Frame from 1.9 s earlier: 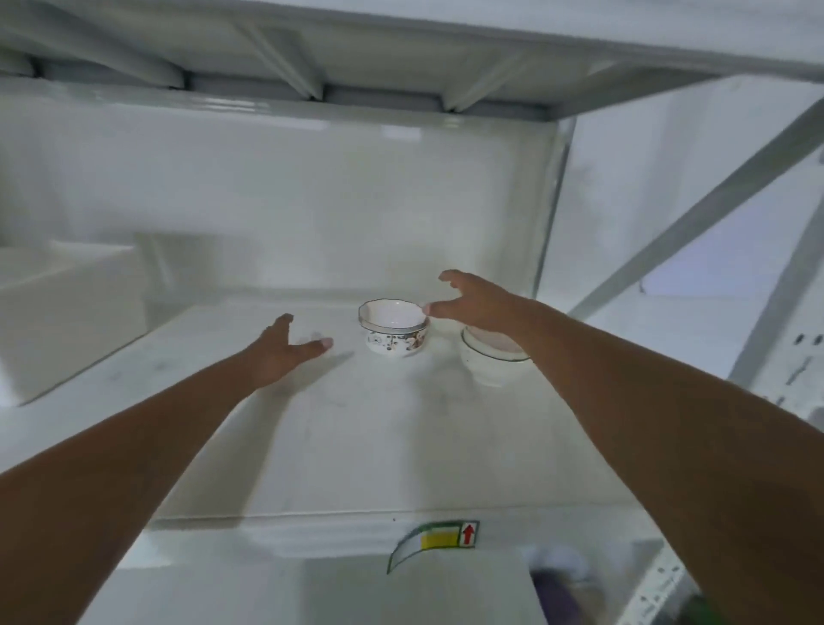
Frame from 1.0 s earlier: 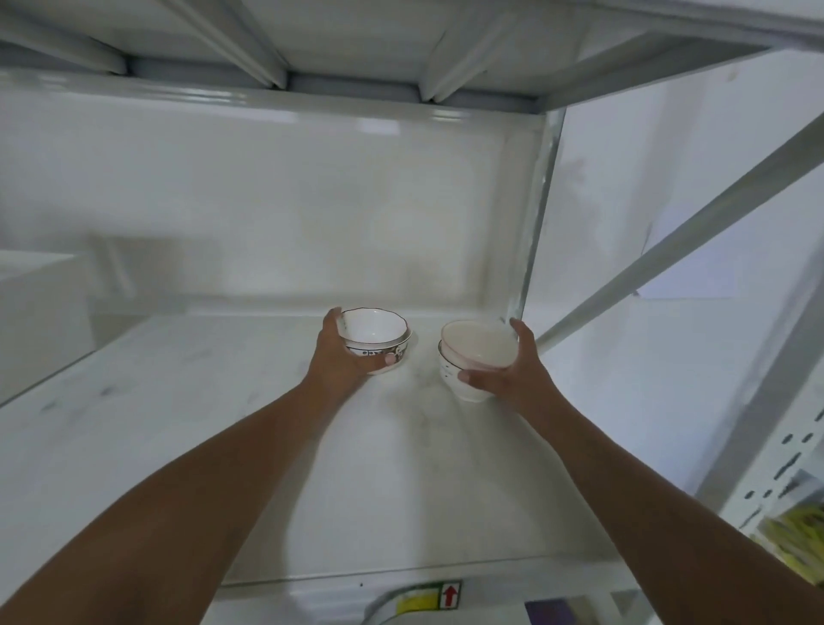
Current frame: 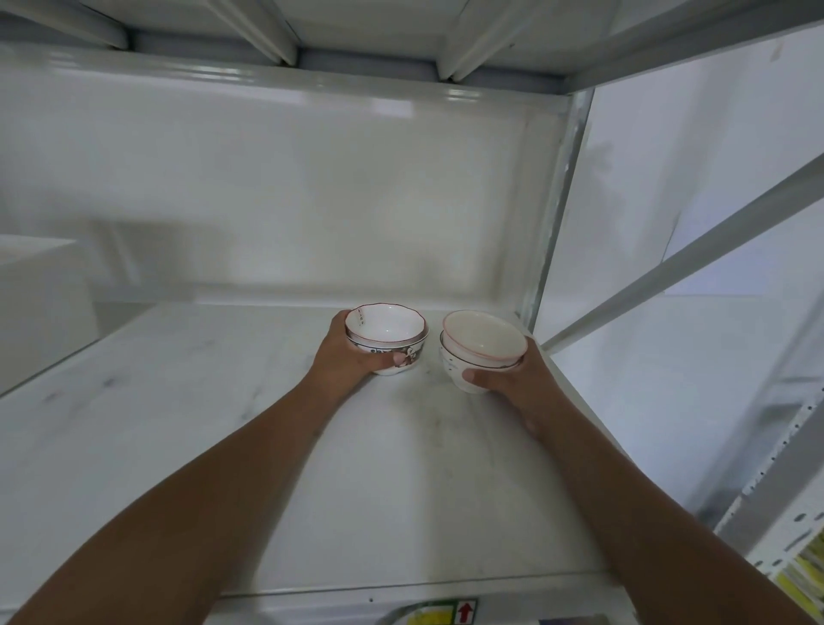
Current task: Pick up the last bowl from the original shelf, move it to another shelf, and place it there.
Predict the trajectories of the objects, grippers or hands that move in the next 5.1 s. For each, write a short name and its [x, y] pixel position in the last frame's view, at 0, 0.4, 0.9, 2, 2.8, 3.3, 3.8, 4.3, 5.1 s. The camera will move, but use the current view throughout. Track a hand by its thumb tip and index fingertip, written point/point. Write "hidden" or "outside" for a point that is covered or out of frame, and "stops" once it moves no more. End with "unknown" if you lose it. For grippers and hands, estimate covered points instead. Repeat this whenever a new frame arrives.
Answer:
red-rimmed patterned bowl stack: [386, 336] [390, 340] [400, 348] outside outside outside outside outside outside
white bowl stack with pink rim: [483, 348] [483, 339] [521, 372] hidden hidden hidden hidden outside outside
left hand: [404, 361]/[373, 318] [403, 373]/[389, 324] [398, 387]/[404, 325] outside outside outside outside outside outside
right hand: [462, 380]/[475, 332] [466, 374]/[477, 324] [497, 397]/[521, 347] unknown

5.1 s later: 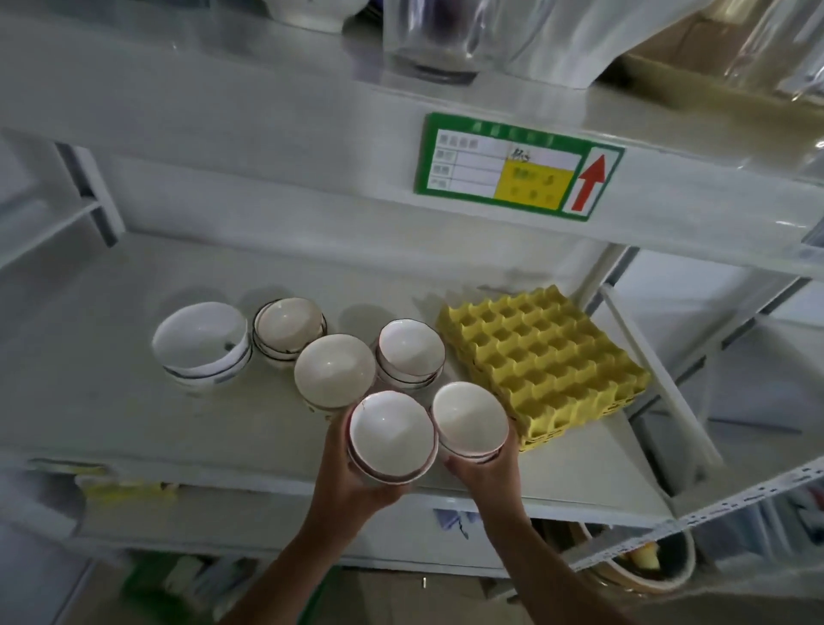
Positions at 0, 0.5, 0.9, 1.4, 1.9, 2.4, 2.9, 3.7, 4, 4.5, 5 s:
red-rimmed patterned bowl stack: [391, 437] [396, 437] [397, 429] [396, 431] [398, 432] [405, 401] [342, 347] [346, 353] [351, 344] [360, 330] [361, 328]
white bowl stack with pink rim: [470, 421] [477, 402] [487, 404] [458, 397] stops
cream bowl with black print: [335, 372] [335, 372] [335, 372] [335, 372] [338, 373] [338, 372] [333, 402] [342, 398] [349, 389] [359, 374] [360, 370]
left hand: [415, 478]/[369, 404] [419, 475]/[372, 407] [419, 471]/[370, 406] [346, 468]/[331, 424] [316, 398]/[325, 391] [319, 385]/[314, 393] [291, 341]/[311, 382] [316, 359]/[316, 354] [324, 346]/[319, 346] [335, 327]/[336, 347] [348, 330]/[333, 350]
right hand: [435, 455]/[490, 404] [438, 449]/[493, 399] [442, 450]/[495, 399] [457, 457]/[464, 480] [416, 457]/[414, 447] [425, 422]/[420, 413] [369, 351]/[361, 358] [383, 355]/[375, 343] [387, 345]/[377, 331] [388, 323]/[385, 317] [476, 352]/[480, 372]

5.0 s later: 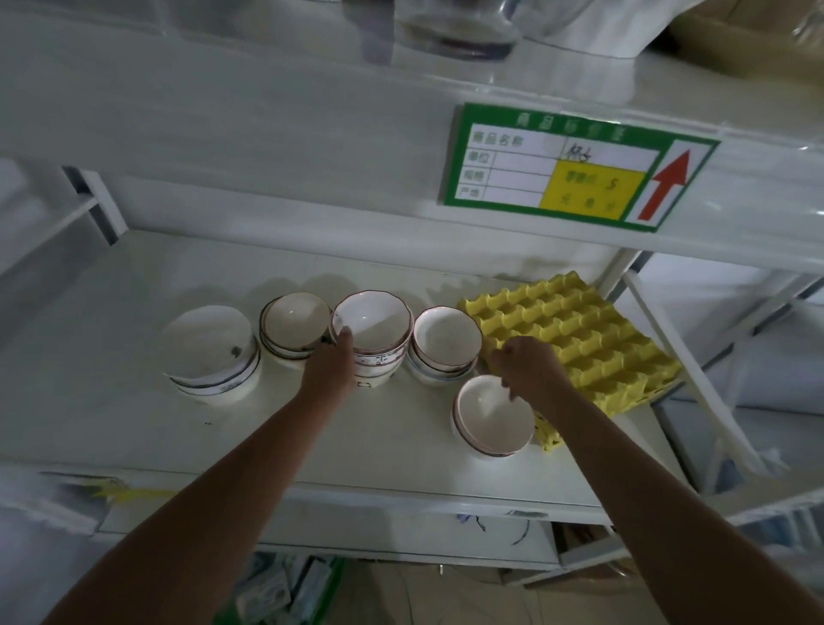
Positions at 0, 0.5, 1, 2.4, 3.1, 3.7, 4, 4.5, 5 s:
white bowl stack with pink rim: [493, 416] [501, 414] [511, 402] [475, 324] [470, 325] [463, 326] [458, 326] stops
left hand: [359, 332]/[343, 351] [438, 391]/[427, 404] [474, 388]/[474, 387] [445, 336]/[445, 322] [446, 330]/[439, 324] [445, 333]/[440, 322] [423, 323]/[412, 298] [280, 307]/[290, 306] [180, 361]/[178, 357]
right hand: [495, 352]/[500, 373] [516, 426]/[533, 442] [521, 423]/[517, 417] [486, 327]/[486, 328] [481, 316]/[479, 327] [484, 304]/[484, 330] [489, 292]/[492, 305] [462, 274]/[469, 267] [227, 352]/[244, 373]

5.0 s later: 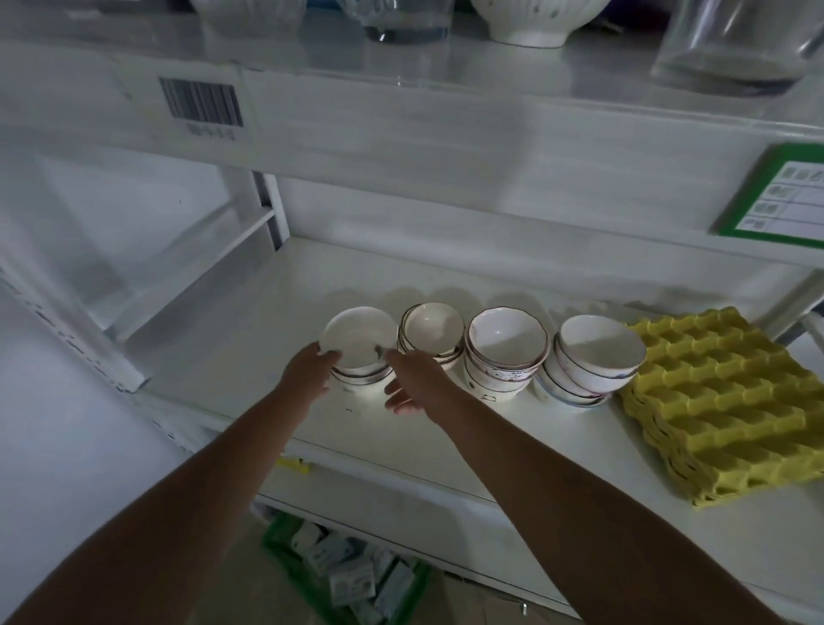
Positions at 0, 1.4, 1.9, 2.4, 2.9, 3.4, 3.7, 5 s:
white bowl with leaf motif: [359, 339] [513, 323] [512, 323] [517, 331] stops
white bowl with dark rim: [362, 378] [362, 378] [362, 378] [362, 350] [361, 347] [358, 315] [477, 257] [636, 331]
left hand: [339, 351]/[334, 348] [486, 326]/[469, 334] [485, 322]/[465, 340] [336, 341]/[329, 355] [330, 350]/[334, 357] [320, 325]/[317, 334] [432, 255]/[422, 271] [581, 323]/[558, 318]
right hand: [380, 349]/[387, 370] [554, 338]/[546, 341] [553, 339]/[547, 347] [389, 351]/[399, 376] [391, 372]/[389, 382] [386, 330]/[387, 346] [507, 272]/[496, 283] [645, 343]/[640, 368]

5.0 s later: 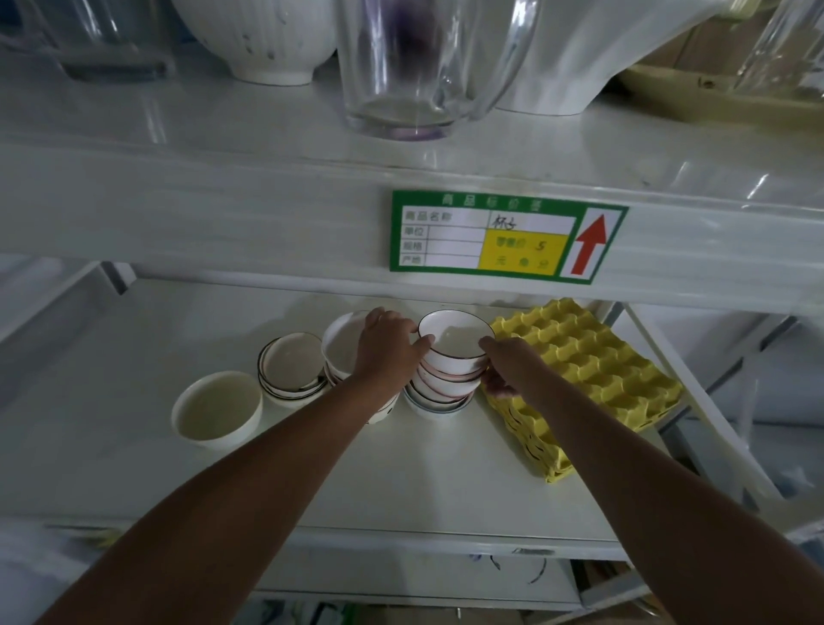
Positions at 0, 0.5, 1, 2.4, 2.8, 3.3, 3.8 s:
plain cream bowl: [216, 410] [216, 410] [211, 410] [316, 311] [353, 333] stops
left hand: [429, 335]/[413, 332] [293, 323]/[281, 312] [184, 436]/[193, 433] [308, 307]/[317, 336] [329, 329]/[326, 362] stops
right hand: [487, 344]/[486, 367] [480, 301]/[482, 324] [399, 327]/[408, 348] [387, 323]/[380, 334] [409, 353]/[398, 342] [405, 349]/[392, 347] [402, 348]/[399, 342]

